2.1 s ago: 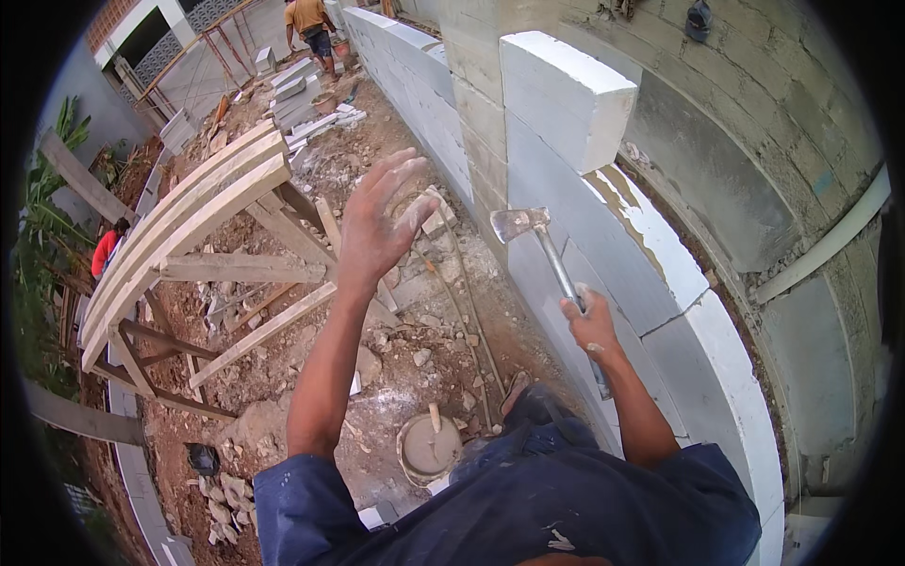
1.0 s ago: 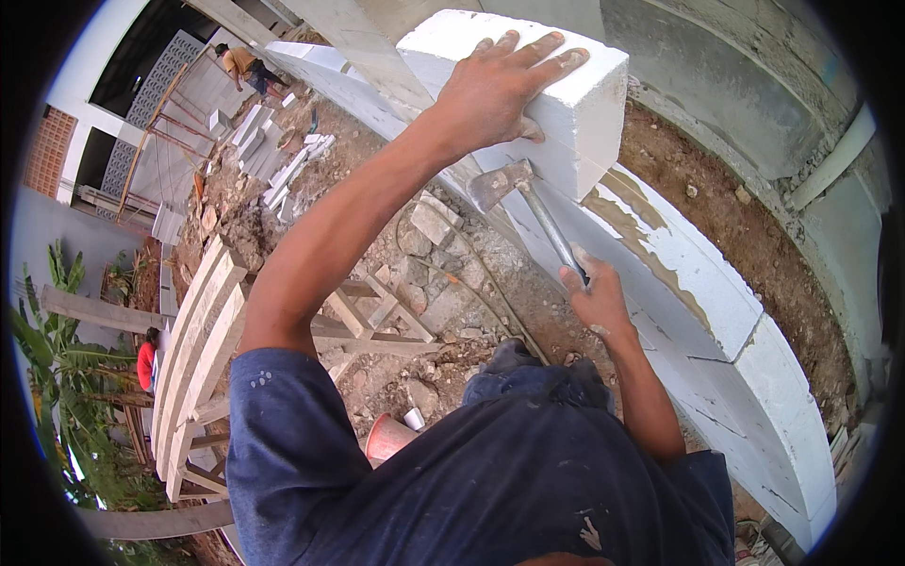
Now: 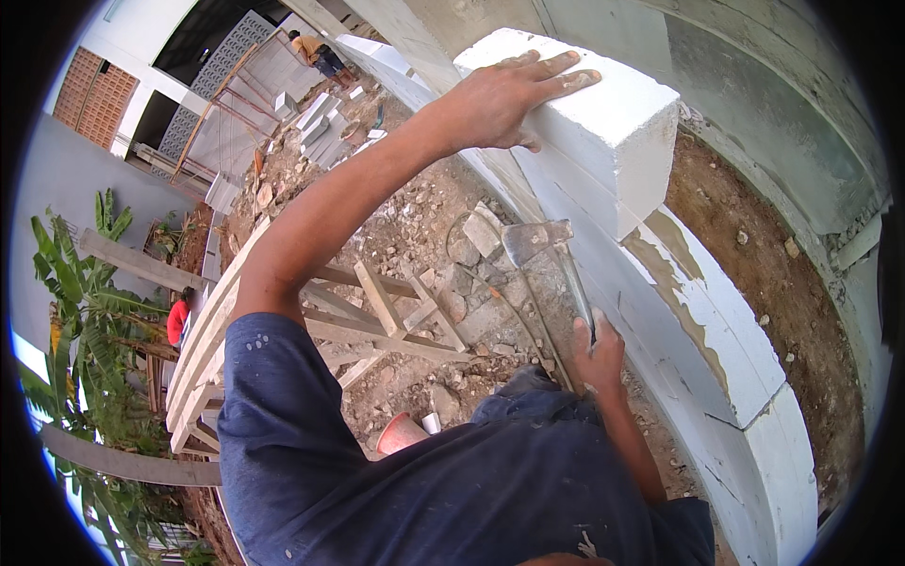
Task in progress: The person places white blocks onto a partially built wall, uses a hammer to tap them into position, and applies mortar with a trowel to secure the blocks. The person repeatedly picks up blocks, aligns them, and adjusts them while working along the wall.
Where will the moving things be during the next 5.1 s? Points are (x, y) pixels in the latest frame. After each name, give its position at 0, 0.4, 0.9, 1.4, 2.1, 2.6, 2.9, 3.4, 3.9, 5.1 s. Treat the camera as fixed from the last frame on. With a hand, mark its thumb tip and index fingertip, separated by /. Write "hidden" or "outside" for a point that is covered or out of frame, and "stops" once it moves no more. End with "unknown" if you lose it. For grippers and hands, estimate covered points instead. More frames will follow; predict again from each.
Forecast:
metal-handled hatchet hammer: (573, 280) (560, 234) (570, 259) (620, 176) (621, 64) (604, 54) outside outside (820, 92) (645, 171)
left hand: (537, 141)/(599, 80) (542, 134)/(595, 75) (542, 134)/(510, 55) (624, 197)/(544, 131) (646, 209)/(565, 130) (629, 189)/(552, 137) (636, 195)/(548, 140) (622, 185)/(540, 134) (551, 29)/(564, 18) (590, 170)/(591, 86)
right hand: (580, 323)/(590, 307) (569, 273)/(578, 268) (579, 298)/(587, 308) (630, 249)/(645, 227) (632, 73)/(664, 77) (602, 67)/(630, 53) outside outside (811, 87)/(816, 99) (659, 185)/(648, 184)

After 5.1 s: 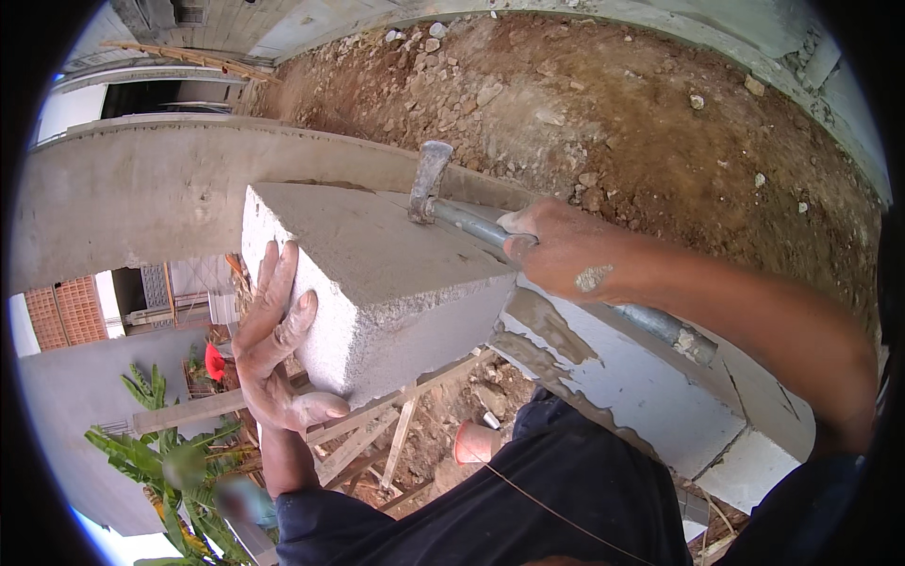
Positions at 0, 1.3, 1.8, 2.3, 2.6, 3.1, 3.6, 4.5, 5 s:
metal-handled hatchet hammer: (488, 231) hidden hidden hidden hidden hidden hidden hidden (555, 88)
left hand: (354, 424)/(315, 292) (338, 341)/(334, 314) (411, 263)/(442, 232) (324, 285)/(331, 273) (356, 317)/(298, 305) (366, 287)/(319, 249) (278, 256)/(266, 261) (314, 305)/(258, 263) (413, 342)/(335, 310)
right hand: (506, 252)/(505, 232) (848, 411)/(865, 363) unknown

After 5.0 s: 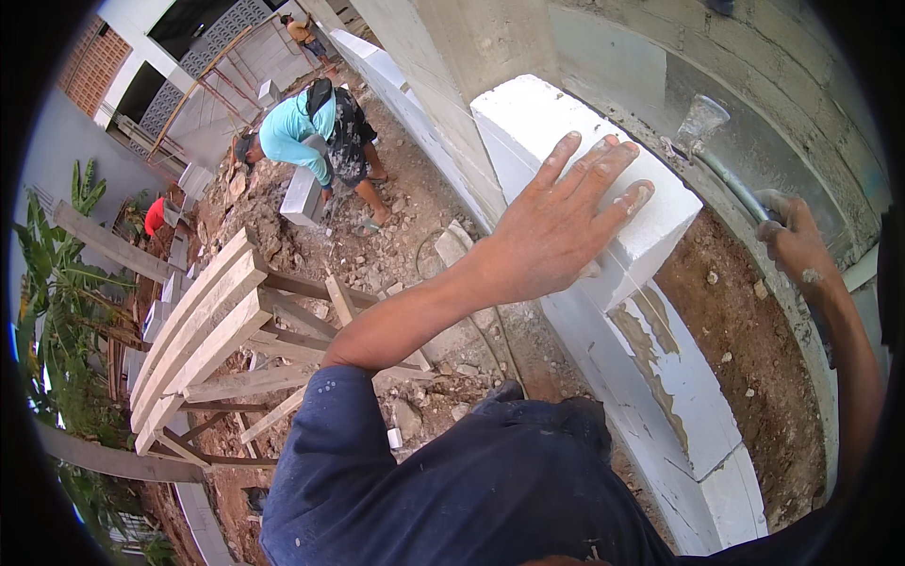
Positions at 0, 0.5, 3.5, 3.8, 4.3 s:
metal-handled hatchet hammer: (738, 191) (709, 209) hidden hidden (845, 239)
left hand: (596, 269)/(650, 192) (593, 249)/(631, 189) (661, 338)/(667, 333) (666, 328)/(669, 321) (614, 369)/(641, 328)
right hand: (765, 234)/(757, 209) (710, 226)/(699, 225) unknown

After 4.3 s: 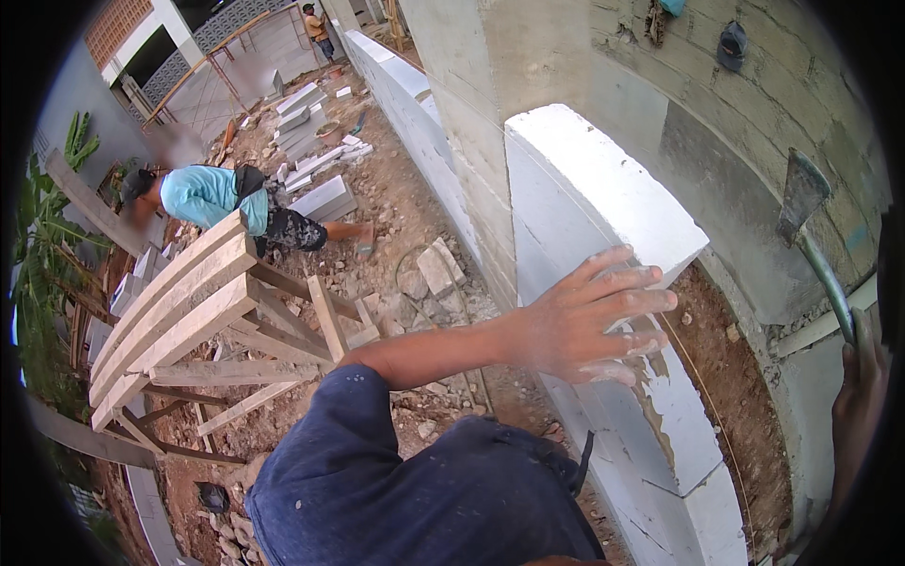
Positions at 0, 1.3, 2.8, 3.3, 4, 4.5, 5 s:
metal-handled hatchet hammer: (829, 280) (705, 263) (797, 189) (874, 244) (823, 258) (790, 287) (792, 312)
left hand: (622, 383)/(655, 343) (601, 282)/(651, 237) (612, 282)/(653, 234) (567, 206)/(592, 159) (578, 172)/(578, 154) (573, 148)/(576, 127) (581, 201)/(584, 150)
right hand: (850, 351)/(856, 323) (703, 272)/(709, 282) (815, 244)/(825, 213) (847, 290)/(849, 267) (818, 333)/(815, 316) (783, 356)/(792, 326) (781, 389)/(773, 378)

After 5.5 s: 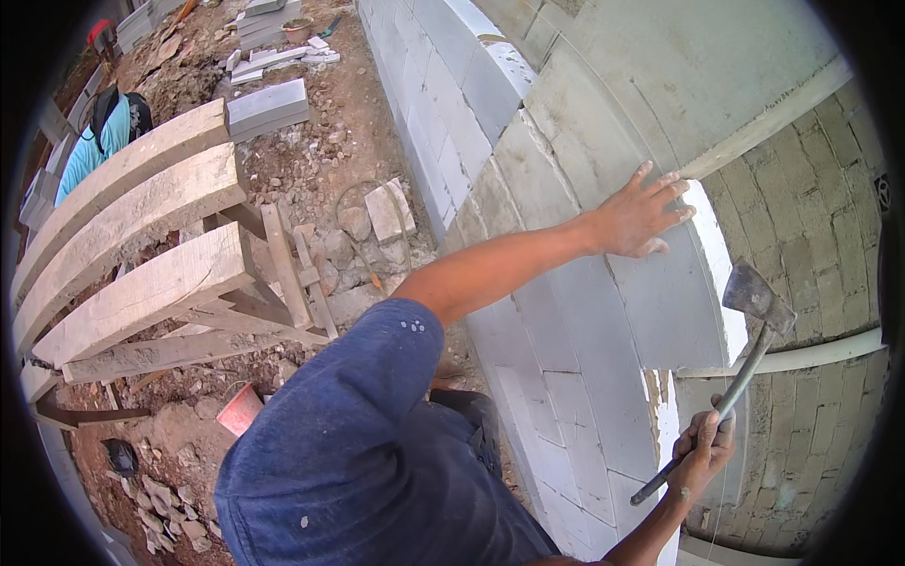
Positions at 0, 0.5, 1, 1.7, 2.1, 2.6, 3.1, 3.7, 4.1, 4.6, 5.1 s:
metal-handled hatchet hammer: (745, 371) (644, 230) (580, 123) (459, 72) (453, 59) (585, 81) (556, 60) (543, 64) (562, 61) (567, 69) (518, 36)
left hand: (662, 252)/(689, 214) (653, 219)/(674, 191) (632, 214)/(635, 188) (597, 188)/(620, 175) (623, 211)/(633, 180) (621, 214)/(635, 191) (626, 215)/(633, 187) (626, 209)/(632, 184) (626, 209)/(634, 182) (633, 205)/(644, 171) (621, 217)/(630, 183)
right hand: (719, 411)/(713, 399) (641, 280)/(638, 274) (603, 176)/(611, 136) (522, 115)/(534, 80) (531, 101)/(542, 71) (597, 116)/(611, 109) (573, 100)/(588, 84) (570, 107)/(589, 85) (586, 104)/(604, 92) (586, 95)/(602, 87) (544, 89)/(566, 74)

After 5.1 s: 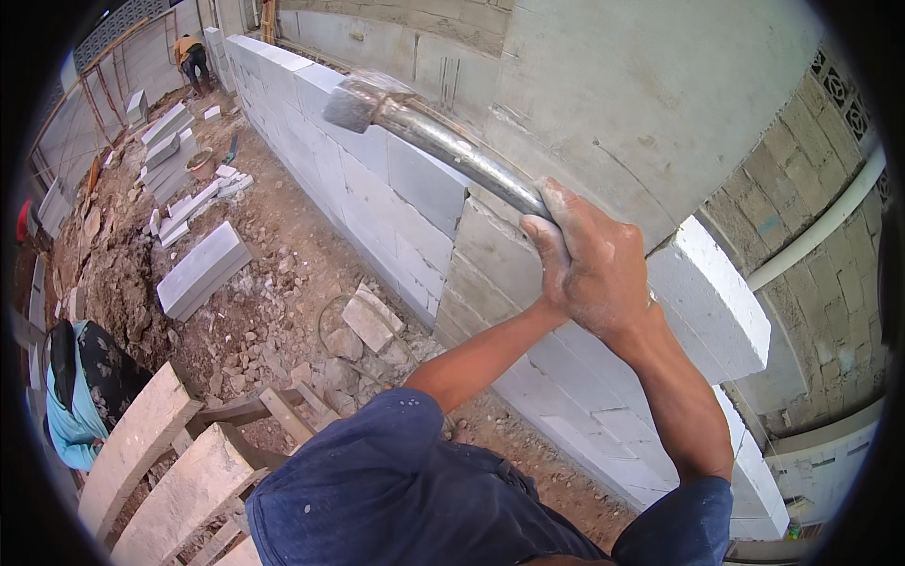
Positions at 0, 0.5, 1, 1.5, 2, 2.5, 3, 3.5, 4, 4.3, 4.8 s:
metal-handled hatchet hammer: (467, 157) (473, 163) (543, 166) (473, 163) (527, 182) (550, 176) (459, 210) (554, 175) (531, 302) (560, 302) (547, 321)
left hand: (626, 279)/(624, 244) (620, 275)/(623, 246) (619, 275)/(627, 248) (620, 282)/(624, 251) (613, 277)/(617, 253) (631, 273)/(631, 238) (617, 279)/(616, 246) (617, 280)/(621, 251) (636, 301)/(650, 262) (655, 284)/(669, 240) (663, 293)/(684, 255)
right hand: (528, 225)/(543, 189) (537, 217)/(551, 181) (585, 197)/(598, 182) (531, 223)/(549, 195) (581, 222)/(604, 212) (584, 225)/(607, 217) (536, 272)/(570, 256) (582, 239)/(612, 231) (567, 367)/(591, 350) (582, 364)/(598, 354) (575, 365)/(592, 347)

